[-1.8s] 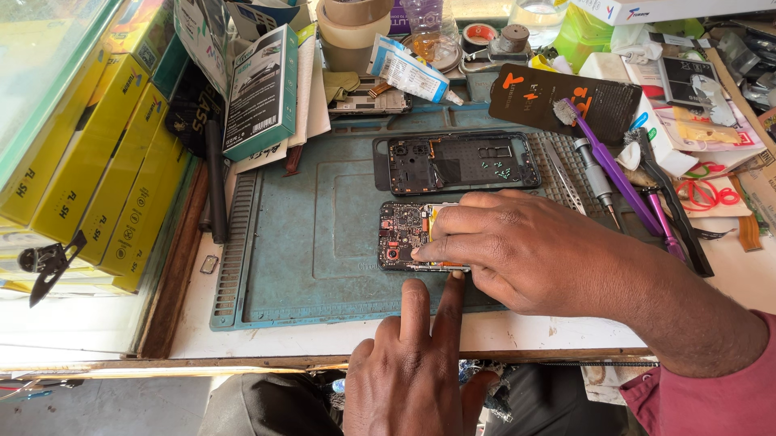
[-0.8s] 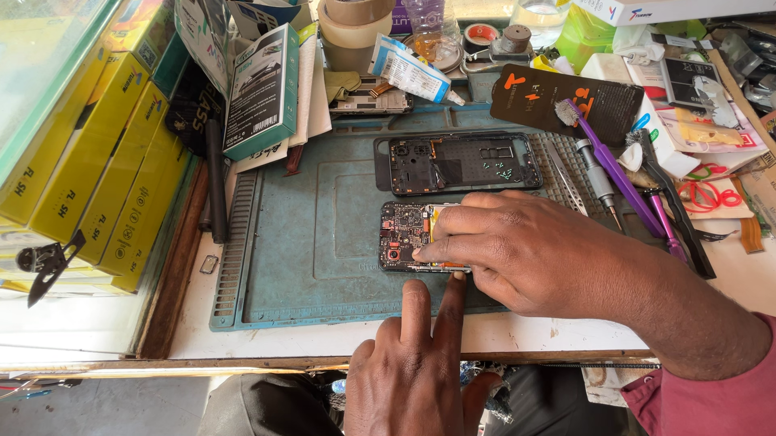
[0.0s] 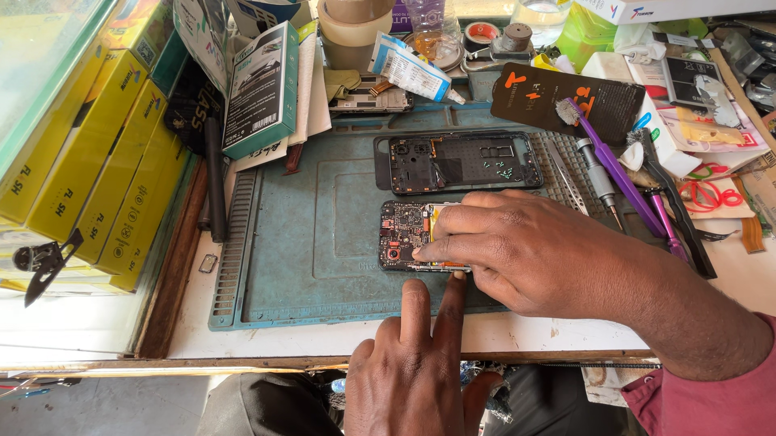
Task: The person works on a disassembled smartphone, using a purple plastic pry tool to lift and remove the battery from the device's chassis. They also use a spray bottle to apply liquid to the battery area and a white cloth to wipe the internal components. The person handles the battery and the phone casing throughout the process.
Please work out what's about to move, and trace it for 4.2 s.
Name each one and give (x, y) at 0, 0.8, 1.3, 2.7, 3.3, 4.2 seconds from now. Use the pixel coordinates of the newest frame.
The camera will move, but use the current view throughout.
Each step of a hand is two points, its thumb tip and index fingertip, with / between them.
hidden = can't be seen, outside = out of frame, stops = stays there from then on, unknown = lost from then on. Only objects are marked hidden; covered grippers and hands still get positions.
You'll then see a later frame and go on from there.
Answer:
right hand: (472, 271)/(431, 253) (473, 272)/(428, 252) (472, 271)/(428, 253) (471, 268)/(432, 254) (480, 270)/(425, 253) (451, 237)/(457, 217)

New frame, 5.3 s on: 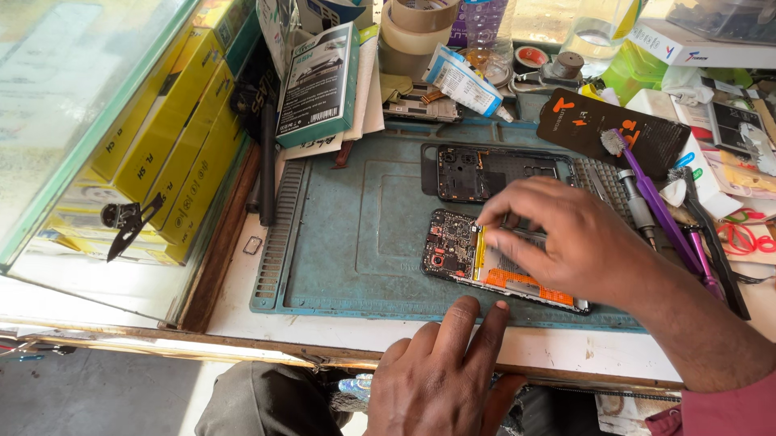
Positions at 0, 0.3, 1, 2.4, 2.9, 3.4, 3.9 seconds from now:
opened smartphone with battery: (500, 264) (503, 263) (503, 263) (503, 263) (527, 268) stops
left hand: (515, 394)/(497, 305) (513, 394)/(498, 305) (514, 390)/(491, 305) (511, 329)/(491, 249) (543, 308)/(542, 219) (547, 309)/(535, 232) (544, 308)/(530, 234)
right hand: (489, 241)/(489, 222) (481, 237)/(490, 229) (469, 235)/(480, 227) (590, 275)/(599, 269) (577, 273)/(590, 270) (584, 270)/(594, 266) (583, 263)/(586, 262)

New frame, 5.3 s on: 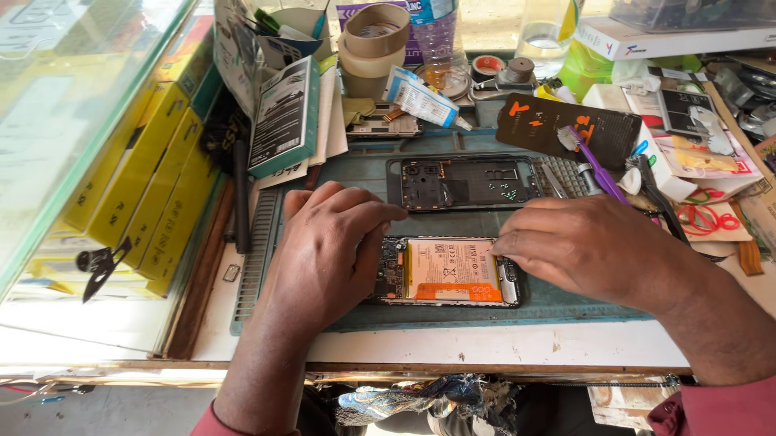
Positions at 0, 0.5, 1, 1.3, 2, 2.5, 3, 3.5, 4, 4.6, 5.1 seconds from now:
left hand: (379, 228)/(398, 217) (389, 249)/(396, 244) (395, 239)/(391, 240) (403, 243)/(400, 225) (483, 237)/(489, 246) (521, 240)/(503, 255) (494, 250)/(499, 260) (521, 224)/(484, 247) (462, 259)/(466, 241) (451, 263)/(461, 240) (466, 298)/(486, 239)
right hand: (518, 267)/(499, 246) (510, 259)/(493, 242) (501, 258)/(490, 240) (510, 254)/(493, 237) (532, 234)/(520, 212) (552, 203)/(545, 178) (552, 202)/(542, 179) (547, 207)/(539, 187) (529, 263)/(514, 252) (518, 268)/(503, 259) (579, 171)/(591, 154)

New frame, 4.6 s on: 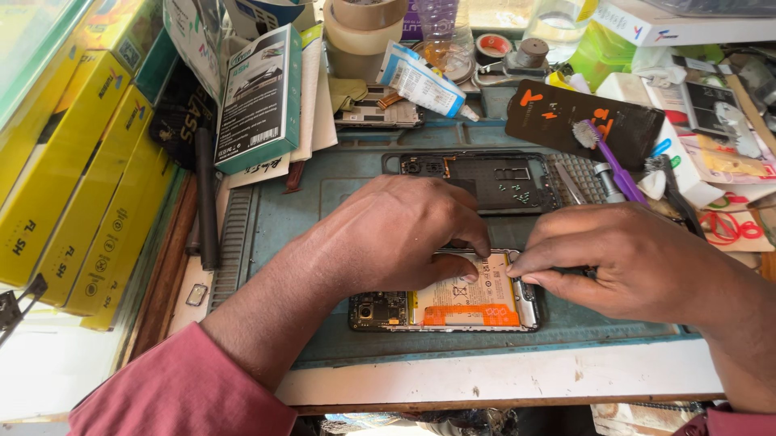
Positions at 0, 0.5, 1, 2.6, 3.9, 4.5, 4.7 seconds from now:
opened smartphone with battery: (444, 296) (464, 283) (463, 283) (509, 286) (465, 259) (517, 219) (516, 217)
purple toothbrush: (622, 179) (648, 194) (646, 192) outside outside outside outside
clear spray bottle: (559, 22) (559, 22) (559, 22) (667, 120) (680, 263) (622, 297) (618, 302)
left hand: (469, 280)/(480, 253) (487, 323)/(509, 254) (485, 325)/(499, 257) outside (460, 325)/(468, 210) (499, 304)/(492, 151) (495, 303)/(492, 152)
right hand: (539, 283)/(522, 272) (608, 175)/(622, 157) (618, 181)/(620, 152) (735, 150)/outside outside/(705, 49) (597, 300)/(606, 149) (595, 302)/(607, 160)

